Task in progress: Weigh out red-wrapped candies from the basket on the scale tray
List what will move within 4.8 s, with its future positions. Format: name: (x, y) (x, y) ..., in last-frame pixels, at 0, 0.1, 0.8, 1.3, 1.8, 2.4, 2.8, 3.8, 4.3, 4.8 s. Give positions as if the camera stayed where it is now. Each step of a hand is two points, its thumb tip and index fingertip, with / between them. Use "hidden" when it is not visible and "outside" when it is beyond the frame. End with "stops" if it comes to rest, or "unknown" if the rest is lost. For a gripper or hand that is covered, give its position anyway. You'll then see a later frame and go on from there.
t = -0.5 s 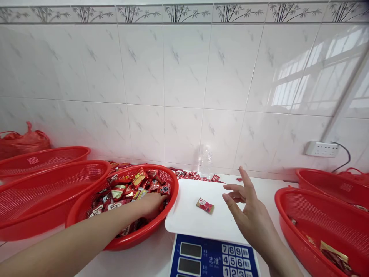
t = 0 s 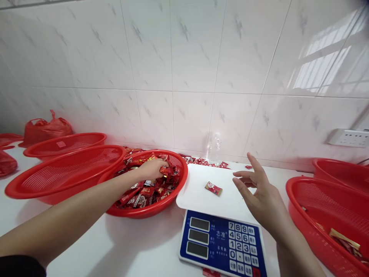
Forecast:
red and gold wrapped candy: (213, 189) (213, 189) (213, 189) hidden hidden (218, 190) (218, 193) (221, 191) stops
bunch of red candy packets: (164, 170) (164, 168) (200, 189) (199, 190) (199, 186) (208, 185) (211, 191) stops
dark red candy packet: hidden hidden (207, 196) (207, 196) (208, 199) (233, 182) (234, 182) (298, 171) (297, 173) (293, 174)
left hand: (163, 174)/(169, 169) (163, 172)/(168, 168) (200, 180)/(202, 175) (205, 177)/(200, 177) (208, 179)/(205, 174) (214, 194)/(213, 191) (219, 212)/(219, 188) (170, 191)/(169, 176) (163, 190)/(166, 185) (158, 180)/(162, 180)
right hand: (238, 180)/(248, 156) (237, 181)/(246, 157) (235, 181)/(240, 159) (205, 204)/(198, 189) (212, 203)/(206, 203) (234, 183)/(229, 183) (235, 183)/(231, 181) (300, 171)/(302, 162) (298, 170)/(298, 163) (294, 171)/(293, 164)

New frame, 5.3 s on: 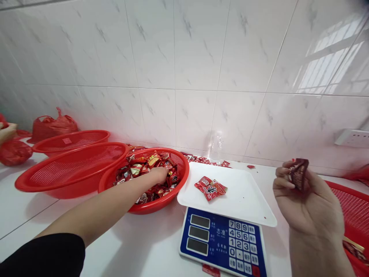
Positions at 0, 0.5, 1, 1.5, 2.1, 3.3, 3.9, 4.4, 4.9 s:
dark red candy packet: (299, 173) (302, 173) (300, 175) (302, 175) (302, 176) (299, 176) (300, 175) (247, 180) (220, 183)
small orange-red candy: hidden hidden hidden hidden hidden hidden hidden (254, 171) (237, 172)
left hand: (164, 183)/(168, 173) (169, 165)/(171, 165) (218, 184)/(217, 173) (166, 177)/(164, 176) (164, 181)/(167, 173) (197, 181)/(202, 178) (232, 200)/(230, 183) (242, 189)/(241, 167) (215, 169)/(225, 166)
right hand: (301, 169)/(299, 162) (306, 169)/(303, 161) (305, 169)/(301, 162) (304, 171)/(305, 163) (303, 171)/(303, 163) (302, 169)/(301, 161) (304, 169)/(303, 162) (253, 174)/(252, 161) (234, 178)/(234, 161)

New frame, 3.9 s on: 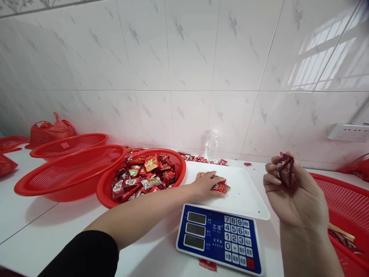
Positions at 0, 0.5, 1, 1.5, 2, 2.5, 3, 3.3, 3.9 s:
dark red candy packet: (286, 169) (238, 176) (213, 180) (203, 180) (196, 192) (201, 195) (199, 193) (219, 185) (279, 164)
small orange-red candy: hidden (243, 167) (228, 169) (205, 175) (206, 194) (210, 198) (207, 194) hidden hidden
left hand: (227, 197)/(226, 181) (231, 184)/(232, 164) (208, 167)/(218, 164) (213, 177)/(216, 173) (216, 206)/(214, 191) (225, 223)/(217, 201) (222, 208)/(217, 194) (227, 191)/(228, 167) (231, 197)/(229, 180)
right hand: (289, 163)/(288, 156) (242, 170)/(242, 158) (226, 174)/(225, 159) (213, 187)/(205, 173) (220, 211)/(217, 200) (218, 219)/(212, 210) (221, 216)/(216, 210) (219, 189)/(215, 164) (265, 162)/(282, 147)

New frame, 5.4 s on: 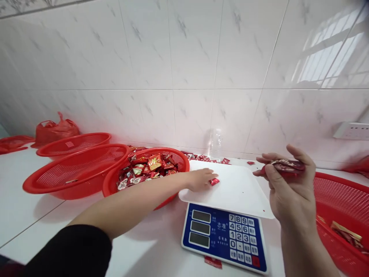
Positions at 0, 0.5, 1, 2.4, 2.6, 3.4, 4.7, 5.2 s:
bunch of red candy packets: (212, 181) (143, 180) (73, 179) stops
dark red candy packet: (287, 167) (271, 165) (219, 185) (215, 172) stops
small orange-red candy: hidden hidden hidden hidden (187, 165) (208, 175) stops
red candy packet: hidden hidden hidden (170, 148) (186, 154) (213, 191) stops
left hand: (212, 184)/(217, 177) (183, 169)/(183, 167) (167, 171)/(167, 166) (178, 157)/(176, 155) (194, 160)/(192, 158) (174, 181)/(175, 168) (169, 183)/(171, 177) (163, 170)/(167, 167)
right hand: (268, 166)/(291, 149) (256, 168)/(272, 149) (225, 186)/(222, 167) (226, 189)/(219, 172) (227, 188)/(220, 172) (221, 193)/(214, 183) (223, 191)/(216, 178) (224, 191)/(217, 178)

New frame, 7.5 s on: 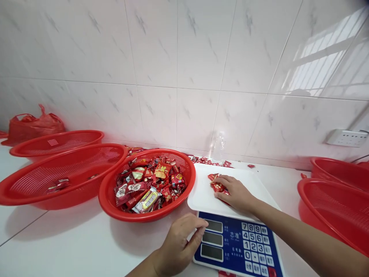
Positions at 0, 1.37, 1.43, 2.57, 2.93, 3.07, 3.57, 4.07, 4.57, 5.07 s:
round red and white packet: hidden hidden hidden hidden hidden hidden hidden hidden (176, 176) (211, 174)
left hand: (202, 232)/(210, 229) (204, 235)/(212, 235) (204, 235)/(212, 234) (205, 241)/(213, 240) (197, 221)/(206, 218) (186, 199)/(195, 198) (168, 208)/(181, 188) (179, 198)/(183, 182) (180, 172)/(183, 165) (213, 165)/(213, 159)

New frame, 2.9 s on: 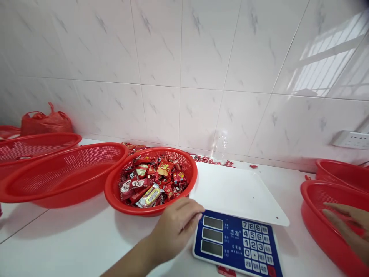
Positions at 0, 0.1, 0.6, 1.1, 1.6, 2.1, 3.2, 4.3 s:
round red and white packet: hidden hidden hidden hidden (177, 174) (212, 173) (220, 192) (220, 192)
left hand: (197, 216)/(206, 214) (187, 195)/(196, 195) (170, 204)/(182, 185) (180, 195)/(185, 180) (182, 169)/(184, 163) (215, 163)/(214, 158) (179, 187)/(181, 180) (235, 176)/(226, 163)

